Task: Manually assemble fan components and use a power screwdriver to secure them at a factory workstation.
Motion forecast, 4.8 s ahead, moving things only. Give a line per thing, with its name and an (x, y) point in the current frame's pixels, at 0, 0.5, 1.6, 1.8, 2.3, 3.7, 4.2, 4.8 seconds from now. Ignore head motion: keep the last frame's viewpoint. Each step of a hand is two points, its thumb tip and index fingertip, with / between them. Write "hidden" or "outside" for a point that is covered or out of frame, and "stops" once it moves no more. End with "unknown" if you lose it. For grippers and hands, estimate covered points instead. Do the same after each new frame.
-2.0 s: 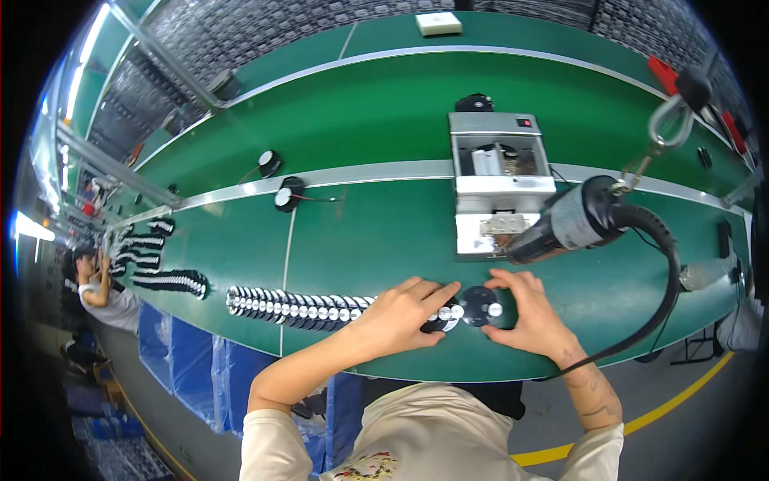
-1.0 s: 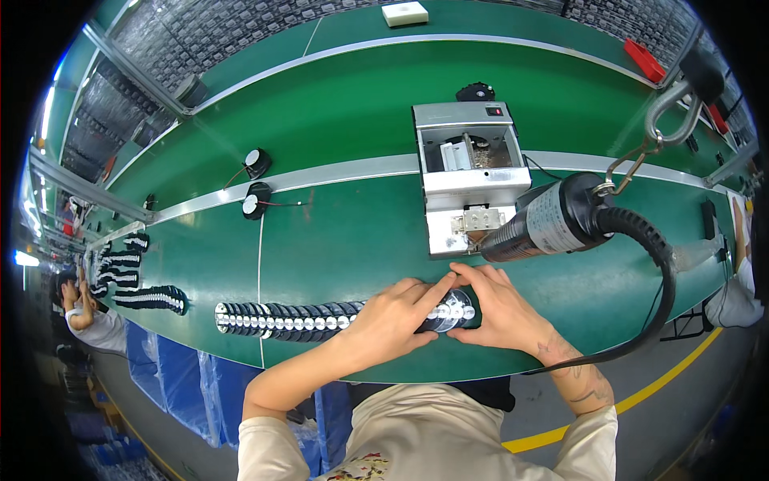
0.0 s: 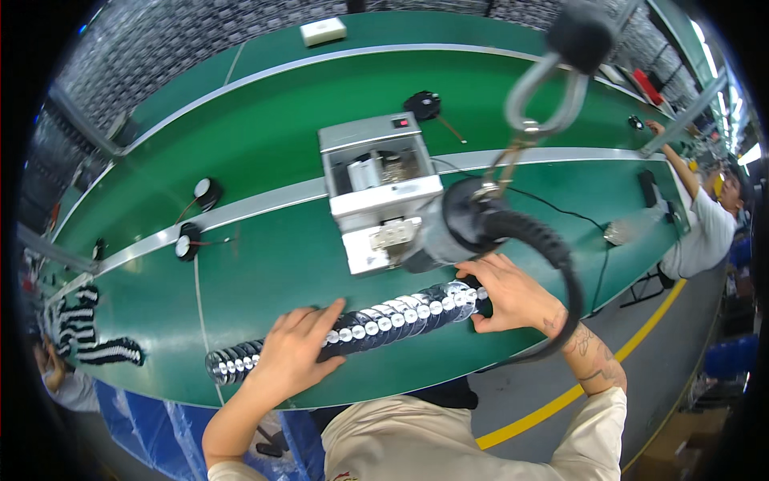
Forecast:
row of overlapping black discs with white centers: (367, 327) (445, 303) (491, 288) stops
black power screwdriver: (454, 225) (454, 225) (454, 225) (454, 225) (438, 214) (537, 267) (548, 259) (473, 195)
black blower fan with red wire: (207, 192) (207, 192) (248, 182) (249, 201) (256, 257) (380, 313) (383, 313) (361, 317)
left hand: (337, 362)/(339, 301) (343, 355)/(347, 298) (275, 193)/(249, 158) (282, 169)/(266, 150) (230, 239)/(240, 230) (397, 347)/(413, 332) (406, 345)/(413, 334) (396, 343)/(397, 337)
right hand: (479, 314)/(460, 267) (571, 268)/(560, 227) (441, 422)/(439, 382) (416, 340)/(476, 273) (381, 242)/(422, 175) (515, 325)/(520, 213) (548, 296)/(539, 158) (425, 192)/(455, 123)

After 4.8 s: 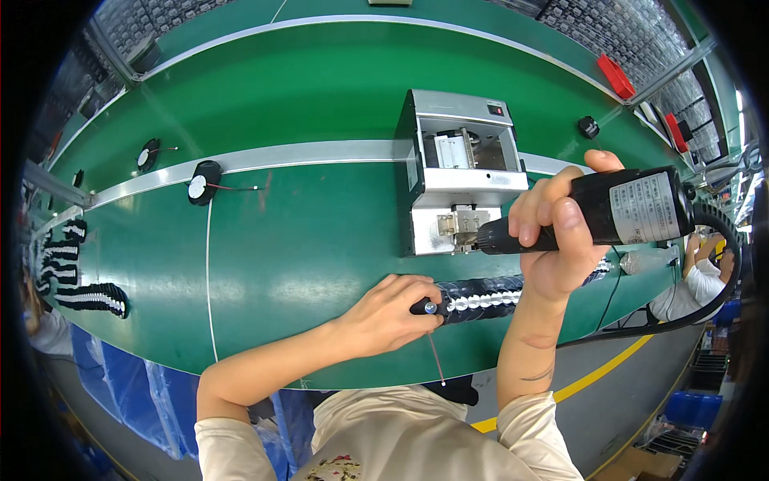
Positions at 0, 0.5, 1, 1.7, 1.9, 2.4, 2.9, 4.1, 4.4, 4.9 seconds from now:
black power screwdriver: (595, 214) (561, 294) (523, 307) (573, 216) (570, 223) (534, 322) (518, 350) (633, 302) (635, 302) (619, 299)
black blower fan with red wire: (427, 303) (420, 301) (419, 300) (419, 301) (418, 302) (418, 303) (421, 303) (414, 83) stops
black blower fan with red wire: (148, 154) (148, 154) (148, 154) (148, 154) (148, 154) (148, 154) (148, 154) (258, 101) (325, 274) (427, 307)
left hand: (430, 330)/(434, 325) (432, 330)/(439, 325) (428, 331)/(436, 325) (429, 331)/(439, 323) (429, 331)/(440, 324) (431, 332)/(439, 324) (419, 337)/(439, 327) (245, 137)/(237, 82) (290, 296)/(322, 242) (428, 335)/(438, 326)
right hand: (558, 197)/(586, 141) (539, 313)/(574, 254) (467, 320)/(508, 281) (547, 205)/(583, 154) (543, 214)/(577, 170) (496, 332)/(538, 290) (465, 358)/(505, 322) (574, 331)/(600, 269) (569, 336)/(597, 269) (567, 334)/(593, 266)

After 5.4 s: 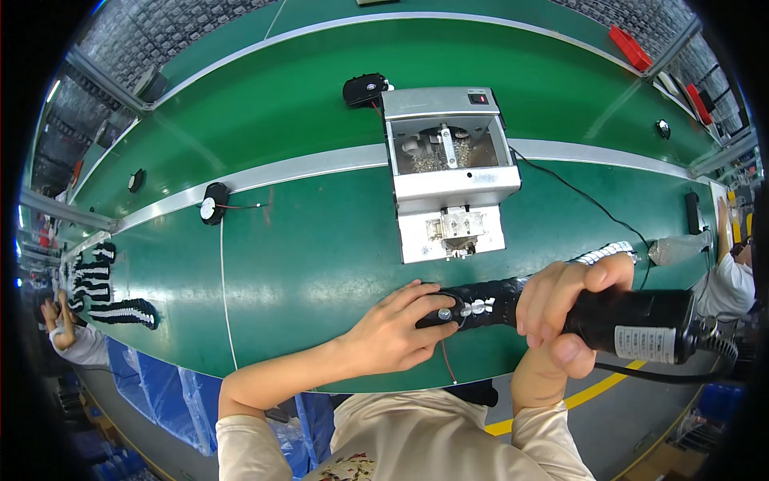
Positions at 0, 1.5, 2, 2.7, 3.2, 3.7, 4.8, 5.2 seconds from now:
black power screwdriver: (607, 322) (519, 315) (567, 264) (546, 315) (566, 216) (555, 266) (464, 323) (530, 290)
black blower fan with red wire: (435, 311) (428, 309) (432, 309) (431, 309) (431, 308) (432, 309) (411, 317) (419, 305)
left hand: (433, 340)/(451, 329) (428, 337)/(442, 328) (434, 336)/(445, 326) (430, 335)/(441, 327) (432, 335)/(441, 327) (432, 335)/(443, 326) (416, 339)/(431, 317) (418, 332)/(433, 316)
right hand: (552, 346)/(598, 261) (453, 317)/(494, 274) (549, 266)/(594, 181) (507, 320)/(561, 255) (537, 204)/(574, 137) (514, 260)/(564, 196) (422, 337)/(432, 299) (474, 313)/(499, 245)

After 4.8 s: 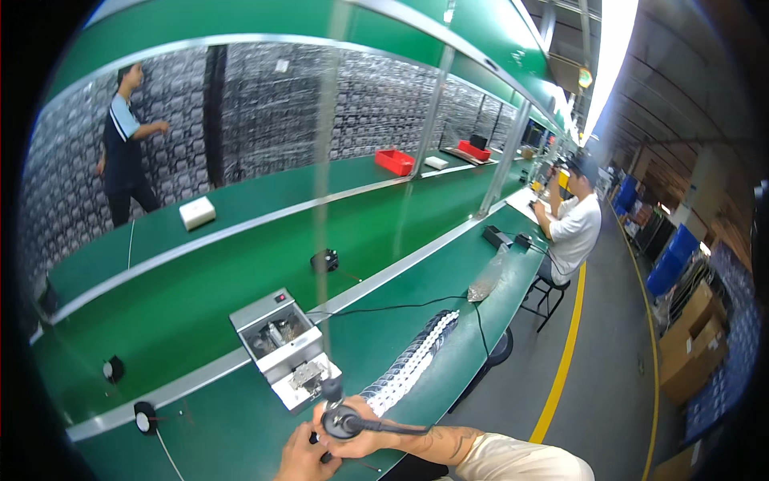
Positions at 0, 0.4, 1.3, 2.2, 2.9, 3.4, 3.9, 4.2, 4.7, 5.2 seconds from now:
black power screwdriver: (339, 420) (352, 379) (393, 336) (376, 328) (389, 363) (390, 360) (390, 360) (386, 361) (386, 362) (357, 346)
black blower fan with red wire: (321, 446) (318, 435) (209, 310) stops
black blower fan with red wire: (113, 369) (113, 369) (138, 356) (158, 357) (189, 397) (226, 435) (281, 422) (298, 412) stops
left hand: (336, 459)/(334, 440) (333, 452)/(332, 437) (150, 364)/(132, 336) (165, 370)/(154, 340) (250, 441)/(245, 403) (250, 461)/(236, 445) (314, 460)/(314, 451) (339, 451)/(345, 438) (343, 451)/(349, 434) (350, 443)/(352, 436)
right hand: (323, 441)/(311, 415) (330, 406)/(319, 368) (371, 372)/(366, 330) (356, 383)/(346, 346) (364, 390)/(360, 352) (370, 388)/(369, 347) (370, 390)/(371, 349) (364, 391)/(366, 352) (365, 389)/(362, 348) (342, 362)/(338, 313)

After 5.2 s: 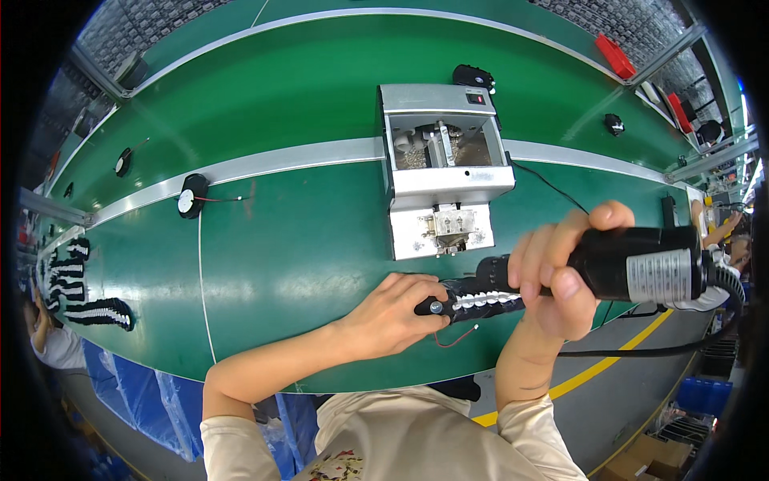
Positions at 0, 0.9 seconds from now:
black power screwdriver: (601, 267) (566, 291)
right hand: (561, 274)/(601, 188) (517, 294)/(562, 230)

